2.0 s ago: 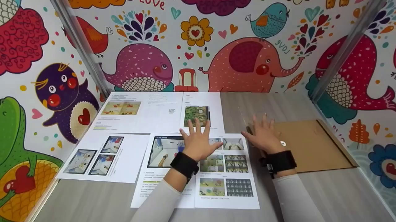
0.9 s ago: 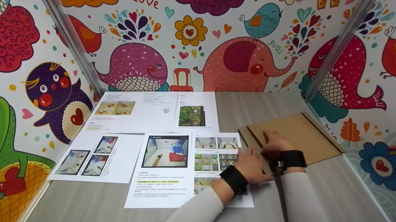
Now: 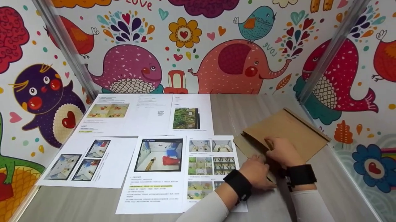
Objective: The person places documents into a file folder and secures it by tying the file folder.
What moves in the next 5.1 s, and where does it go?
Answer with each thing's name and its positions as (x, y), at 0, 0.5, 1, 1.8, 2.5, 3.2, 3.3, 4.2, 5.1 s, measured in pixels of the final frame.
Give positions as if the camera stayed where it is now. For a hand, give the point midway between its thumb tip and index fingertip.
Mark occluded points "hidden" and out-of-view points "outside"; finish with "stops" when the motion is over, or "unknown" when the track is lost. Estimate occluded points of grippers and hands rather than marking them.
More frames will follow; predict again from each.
left hand: (270, 180) (271, 179) (270, 177) (268, 179) (268, 174) (207, 150) (202, 151) (203, 171) (203, 174)
right hand: (266, 149) (274, 141) (275, 138) (275, 136) (270, 149) (261, 145) (259, 144) (227, 167) (225, 175)

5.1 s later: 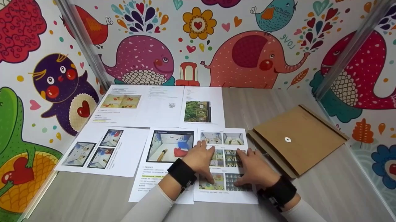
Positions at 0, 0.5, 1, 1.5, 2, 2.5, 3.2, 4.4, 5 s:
brown string-tie file folder: (298, 139) (298, 139) (298, 139) (298, 139) (298, 139) (298, 139) (298, 139) (304, 135) (305, 132)
sheet with six-photo grid: (224, 163) (224, 162) (227, 159) (229, 160) (222, 169) (224, 169) (217, 148) (231, 130) (241, 138)
left hand: (214, 168) (214, 168) (217, 167) (217, 143) (209, 133) (205, 141) (193, 132) (200, 126) (212, 133)
right hand: (235, 170) (234, 170) (245, 153) (243, 153) (238, 161) (244, 157) (285, 137) (283, 147) (284, 142)

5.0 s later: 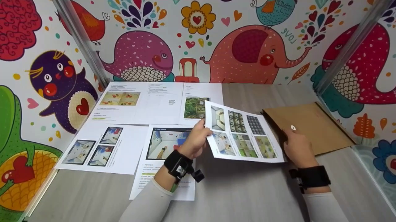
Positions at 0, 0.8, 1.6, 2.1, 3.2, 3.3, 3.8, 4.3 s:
brown string-tie file folder: (306, 128) (305, 127) (302, 127) (299, 128) (288, 124) (288, 124) (282, 123) (276, 124)
sheet with six-photo grid: (241, 135) (244, 135) (246, 136) (258, 136) (262, 124) (261, 124) (254, 126) (249, 127)
left hand: (212, 130) (218, 132) (220, 134) (234, 138) (240, 125) (240, 124) (239, 123) (242, 130)
right hand: (285, 138) (285, 137) (281, 137) (279, 135) (271, 127) (270, 127) (263, 126) (258, 129)

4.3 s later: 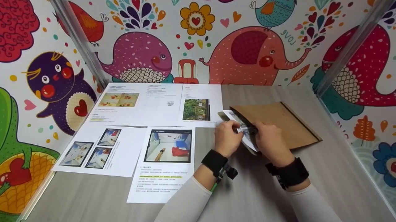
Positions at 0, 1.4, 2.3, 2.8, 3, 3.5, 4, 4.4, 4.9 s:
brown string-tie file folder: (275, 126) (275, 129) (286, 127) stops
left hand: (241, 133) (245, 137) (240, 130) (239, 127) (240, 126) (219, 126) (182, 129) (166, 141) (155, 148)
right hand: (256, 131) (254, 135) (260, 140) (259, 138) (258, 134) (243, 131) (212, 138) (199, 144) (194, 150)

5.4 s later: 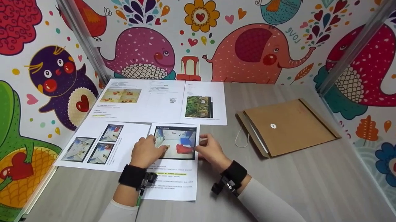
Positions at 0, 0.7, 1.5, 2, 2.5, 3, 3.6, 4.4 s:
sheet with large photo and yellow-highlighted text: (170, 160) (178, 165) (197, 156) (212, 163) (214, 168) (214, 157) (216, 129) (223, 124)
left hand: (161, 147) (168, 148) (177, 128) (196, 121) (199, 137) (192, 134) (188, 119) (193, 119)
right hand: (196, 145) (199, 146) (213, 134) (217, 138) (213, 143) (234, 129) (273, 122) (265, 131)

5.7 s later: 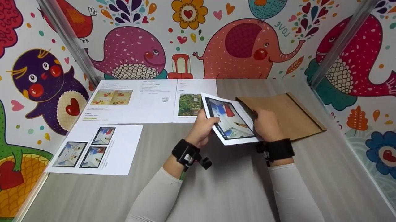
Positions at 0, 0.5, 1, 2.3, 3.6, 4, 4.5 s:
brown string-tie file folder: (280, 117) (280, 115) (273, 113) stops
sheet with large photo and yellow-highlighted text: (246, 120) (247, 121) (245, 122) (246, 122) (246, 127) stops
left hand: (217, 116) (221, 119) (222, 120) (226, 123) (224, 131) (227, 134) (228, 135)
right hand: (256, 117) (257, 113) (257, 119) (259, 115) (260, 130) (262, 135) (263, 132)

